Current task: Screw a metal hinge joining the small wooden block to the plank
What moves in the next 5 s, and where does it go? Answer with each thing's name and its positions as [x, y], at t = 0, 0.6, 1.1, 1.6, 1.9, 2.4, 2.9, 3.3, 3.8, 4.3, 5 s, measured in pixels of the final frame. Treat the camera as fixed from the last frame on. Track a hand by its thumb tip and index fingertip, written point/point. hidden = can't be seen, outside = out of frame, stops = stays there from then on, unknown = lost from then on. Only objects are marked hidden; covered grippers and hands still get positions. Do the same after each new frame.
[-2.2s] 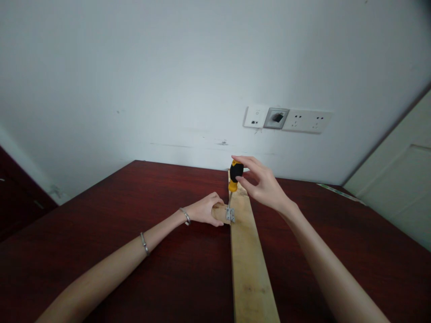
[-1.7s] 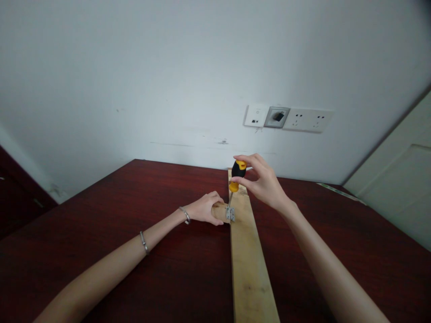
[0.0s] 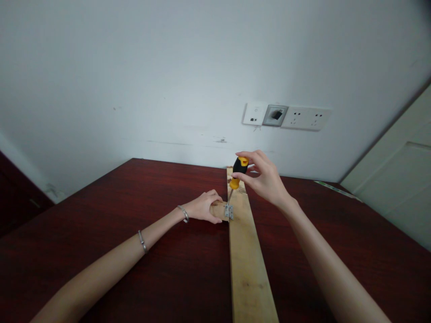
yellow and black screwdriver: [236, 180] [235, 180] [235, 179] [242, 175] [249, 181] [243, 182] [238, 185] stops
right hand: [234, 175]/[235, 157] [235, 173]/[234, 155] [238, 172]/[234, 152] [249, 166]/[249, 143] [253, 172]/[258, 149] [245, 174]/[251, 153] [241, 178]/[245, 159] [239, 180]/[243, 160] [239, 180]/[243, 160] [240, 180]/[242, 161] [247, 177]/[246, 158]

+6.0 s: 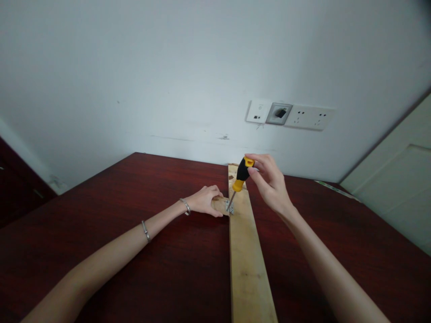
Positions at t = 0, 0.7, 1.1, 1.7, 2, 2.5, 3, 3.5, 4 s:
right hand: [250, 170]/[245, 158] [241, 174]/[243, 159] [244, 171]/[245, 158] [248, 169]/[245, 158] [244, 171]/[245, 157] [242, 173]/[240, 153] [242, 174]/[243, 151] [247, 171]/[240, 152] [250, 171]/[243, 160]

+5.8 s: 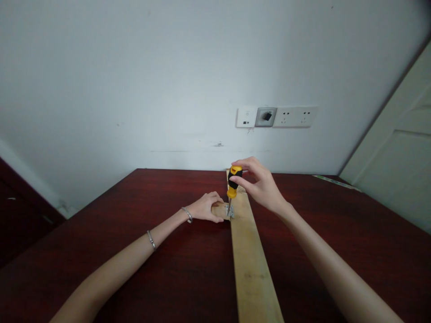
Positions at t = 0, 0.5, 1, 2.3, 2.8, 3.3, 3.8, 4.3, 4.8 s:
yellow and black screwdriver: [232, 188] [230, 189] [232, 187] [233, 186] [234, 187] [235, 187] [236, 187] [239, 184] [261, 180]
right hand: [233, 178]/[230, 167] [235, 180]/[228, 163] [236, 180]/[229, 164] [235, 182]/[228, 163] [234, 183]/[229, 163] [233, 180]/[233, 164] [233, 180]/[233, 164] [239, 172]/[242, 153] [264, 153]/[261, 155]

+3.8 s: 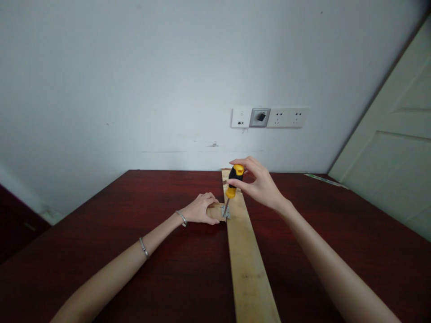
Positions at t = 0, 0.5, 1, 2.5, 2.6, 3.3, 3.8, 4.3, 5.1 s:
yellow and black screwdriver: [232, 188] [235, 185] [256, 181] [251, 203] [250, 203] [252, 199] [253, 198] [253, 197] [260, 187]
long wooden plank with hinged block: [244, 246] [244, 246] [244, 246] [241, 242] [240, 241] [241, 239] [241, 235] [239, 232] [237, 230]
left hand: [218, 225]/[220, 205] [218, 225]/[220, 206] [218, 227]/[220, 201] [231, 190]/[230, 186] [230, 190]/[228, 186] [227, 183]/[227, 189] [229, 182]/[227, 181] stops
right hand: [229, 182]/[229, 166] [235, 173]/[238, 155] [259, 153]/[256, 156] [239, 183]/[238, 186] [239, 183]/[238, 185] [242, 179]/[241, 182] [242, 175]/[241, 178] [243, 175]/[241, 178] [251, 164]/[250, 167]

